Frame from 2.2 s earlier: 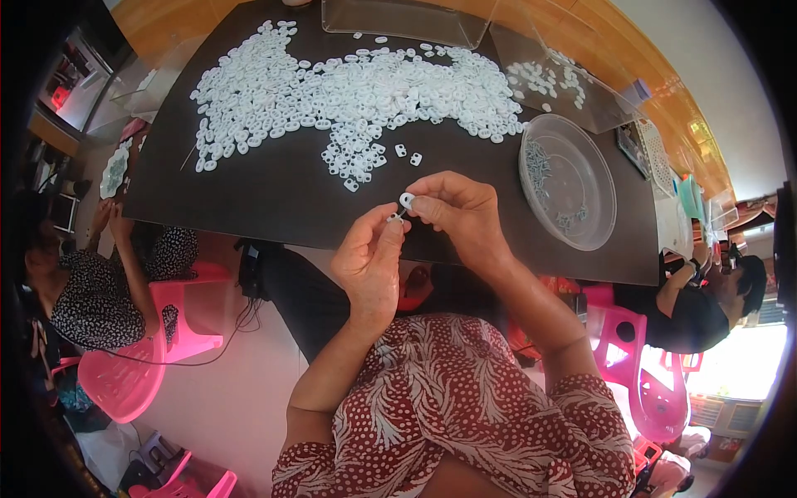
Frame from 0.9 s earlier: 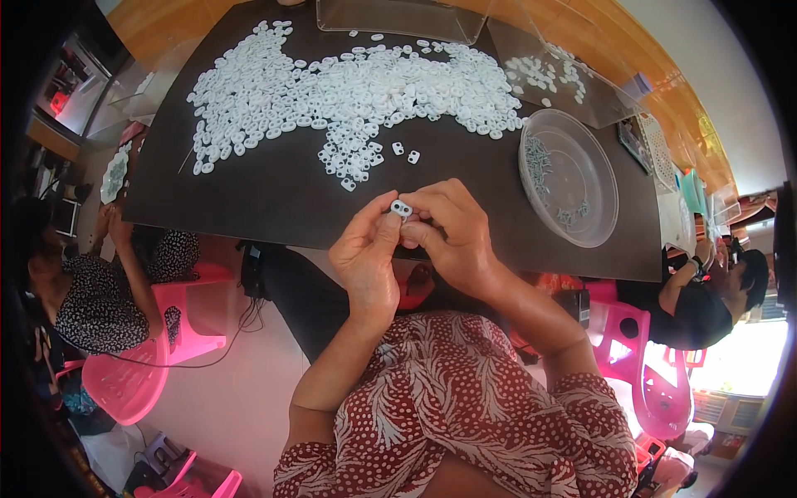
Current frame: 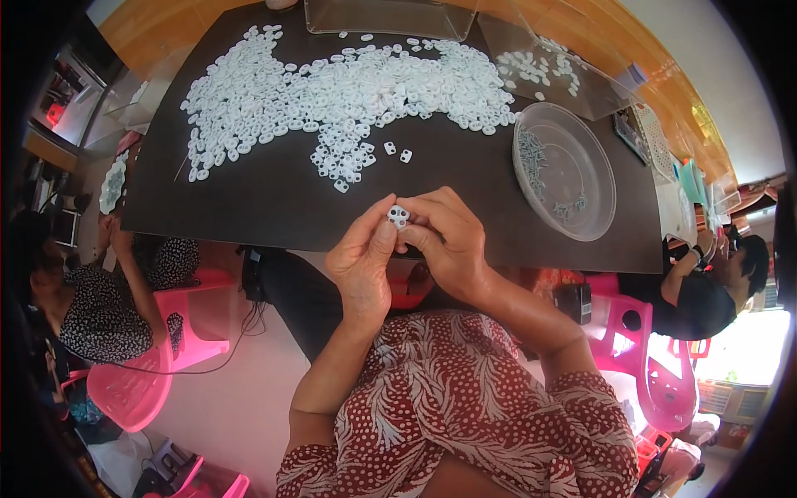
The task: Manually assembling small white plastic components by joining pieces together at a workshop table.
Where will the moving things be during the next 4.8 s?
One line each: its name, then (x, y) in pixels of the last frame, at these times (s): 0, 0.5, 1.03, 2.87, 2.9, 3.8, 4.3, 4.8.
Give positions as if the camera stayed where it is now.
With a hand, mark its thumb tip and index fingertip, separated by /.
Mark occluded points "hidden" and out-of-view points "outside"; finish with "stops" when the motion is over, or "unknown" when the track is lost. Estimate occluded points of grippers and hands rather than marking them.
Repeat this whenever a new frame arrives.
white oval plastic shell: (398, 214) (394, 223) (397, 230) hidden hidden hidden hidden hidden
left hand: (391, 223)/(391, 200) (383, 232)/(386, 211) (386, 239)/(388, 220) (405, 168)/(414, 158) (405, 168)/(413, 160) (413, 172)/(429, 164) (413, 173)/(421, 170) (422, 182)/(429, 177)
right hand: (409, 230)/(405, 205) (404, 234)/(401, 210) (405, 237)/(405, 217) (588, 40)/(590, 31) (584, 45)/(586, 34) (573, 193)/(573, 187) (577, 171)/(577, 164) (559, 165)/(562, 160)

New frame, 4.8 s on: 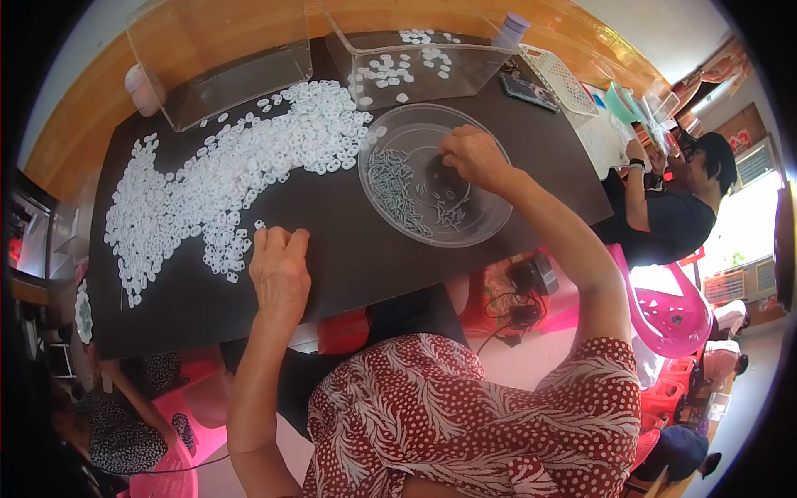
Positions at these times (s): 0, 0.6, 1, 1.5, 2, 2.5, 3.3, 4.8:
small white two-hole plastic insert: hidden (315, 262) (308, 267) (298, 276) (298, 283) (295, 288) (292, 289) (291, 284)
left hand: (300, 244)/(303, 238) (305, 263)/(306, 256) (298, 274)/(301, 265) (288, 284)/(295, 278) (286, 290)/(293, 286) (285, 296)/(288, 292) (286, 299)/(280, 286) (283, 295)/(277, 285)
right hand: (448, 158)/(449, 153) (424, 157)/(427, 155) (326, 269)/(320, 266) (314, 273)/(308, 265) (306, 283)/(300, 274) (301, 288)/(297, 279) (299, 288)/(296, 285) (292, 285)/(295, 285)

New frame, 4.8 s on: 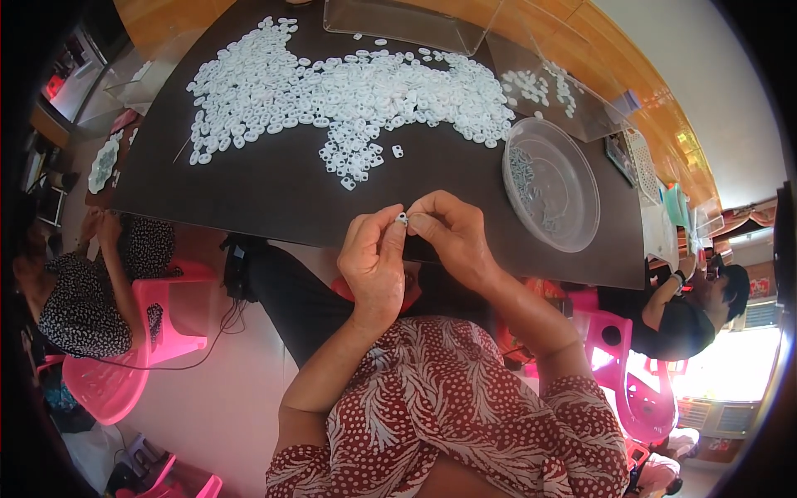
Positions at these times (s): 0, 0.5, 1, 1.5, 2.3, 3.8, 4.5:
white oval plastic shell: hidden hidden hidden (402, 136) (412, 188) (411, 207) (406, 206)
right hand: (416, 218)/(415, 220) (415, 205)/(416, 204) (414, 132)/(408, 122) (410, 139)/(409, 131) (421, 190)/(411, 180) (422, 204)/(414, 197) (418, 207)/(413, 201)

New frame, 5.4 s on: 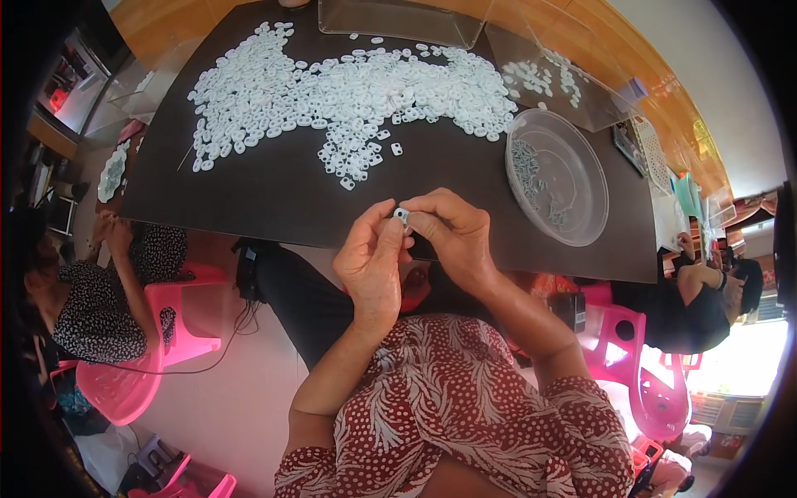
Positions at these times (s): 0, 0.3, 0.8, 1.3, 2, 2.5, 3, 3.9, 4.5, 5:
small white two-hole plastic insert: (401, 220) (402, 221) (406, 226) (406, 229) (401, 233) (397, 238) (398, 240) (568, 45) hidden hidden
white oval plastic shell: (401, 214) (402, 216) (406, 221) (406, 224) (402, 228) (398, 234) (398, 239) (569, 44) hidden hidden
left hand: (396, 221)/(393, 204) (395, 221)/(395, 204) (395, 226)/(399, 212) (396, 232)/(398, 212) (388, 235)/(392, 220) (382, 236)/(388, 225) (383, 243)/(389, 238) (399, 166)/(406, 161) (385, 154)/(398, 150) (405, 181)/(415, 177)
right hand: (413, 219)/(409, 208) (410, 234)/(405, 214) (416, 236)/(412, 210) (415, 239)/(412, 218) (408, 240)/(410, 215) (401, 244)/(404, 220) (403, 243)/(405, 225) (574, 51)/(575, 42) (586, 87)/(583, 75) (562, 213)/(561, 205)

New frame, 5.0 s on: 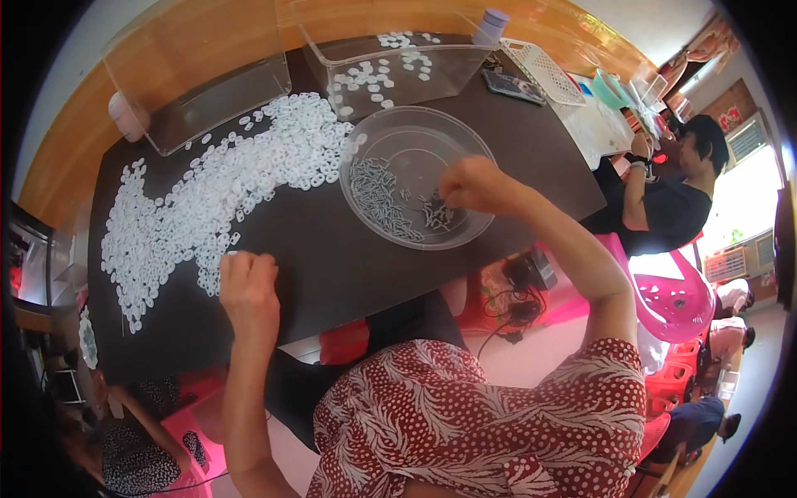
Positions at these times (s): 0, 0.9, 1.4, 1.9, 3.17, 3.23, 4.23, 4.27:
small white two-hole plastic insert: hidden hidden hidden (327, 305) (295, 325) (294, 325) (289, 321) (289, 320)
small metal pin: hidden hidden hidden (343, 293) (304, 317) (303, 317) (297, 314) (297, 313)
left hand: (269, 271)/(272, 265) (306, 298)/(299, 299) (312, 284)/(313, 278) (327, 306)/(323, 295) (299, 326)/(301, 318) (299, 325)/(300, 318) (294, 319)/(293, 316) (295, 318)/(293, 316)
right hand: (450, 202)/(446, 195) (445, 211)/(446, 205) (456, 197)/(454, 191) (355, 291)/(348, 279) (311, 316)/(308, 305) (311, 316)/(308, 305) (303, 311)/(306, 311) (303, 311)/(306, 311)

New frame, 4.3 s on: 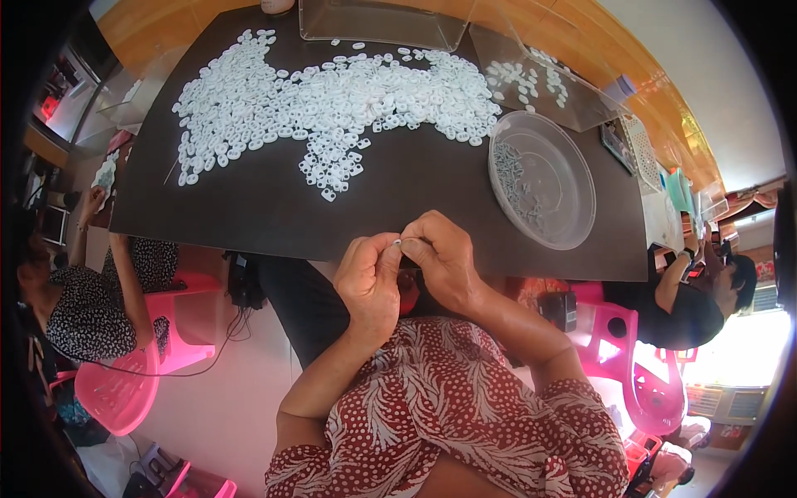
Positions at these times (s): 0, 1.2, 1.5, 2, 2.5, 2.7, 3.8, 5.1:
small white two-hole plastic insert: (397, 243) (385, 213) (379, 210) (376, 204) (372, 202) (369, 212) (374, 222) (375, 230)
small metal pin: (402, 240) (394, 210) (388, 208) (387, 199) (384, 201) (377, 207) (382, 216) (381, 224)
white oval plastic shell: hidden hidden (407, 176) (390, 213) (387, 215) (397, 211) (394, 222) (386, 217)
left hand: (397, 245)/(397, 242) (384, 215)/(384, 206) (377, 211)/(379, 203) (377, 205)/(376, 202) (373, 206)/(370, 195) (369, 213)/(368, 203) (372, 223)/(371, 213) (375, 233)/(372, 221)
right hand: (409, 242)/(414, 242) (413, 135)/(411, 133) (418, 180)/(419, 180) (399, 219)/(396, 223) (399, 215)/(394, 212) (408, 210)/(402, 205) (401, 217)/(397, 210) (395, 213)/(388, 207)

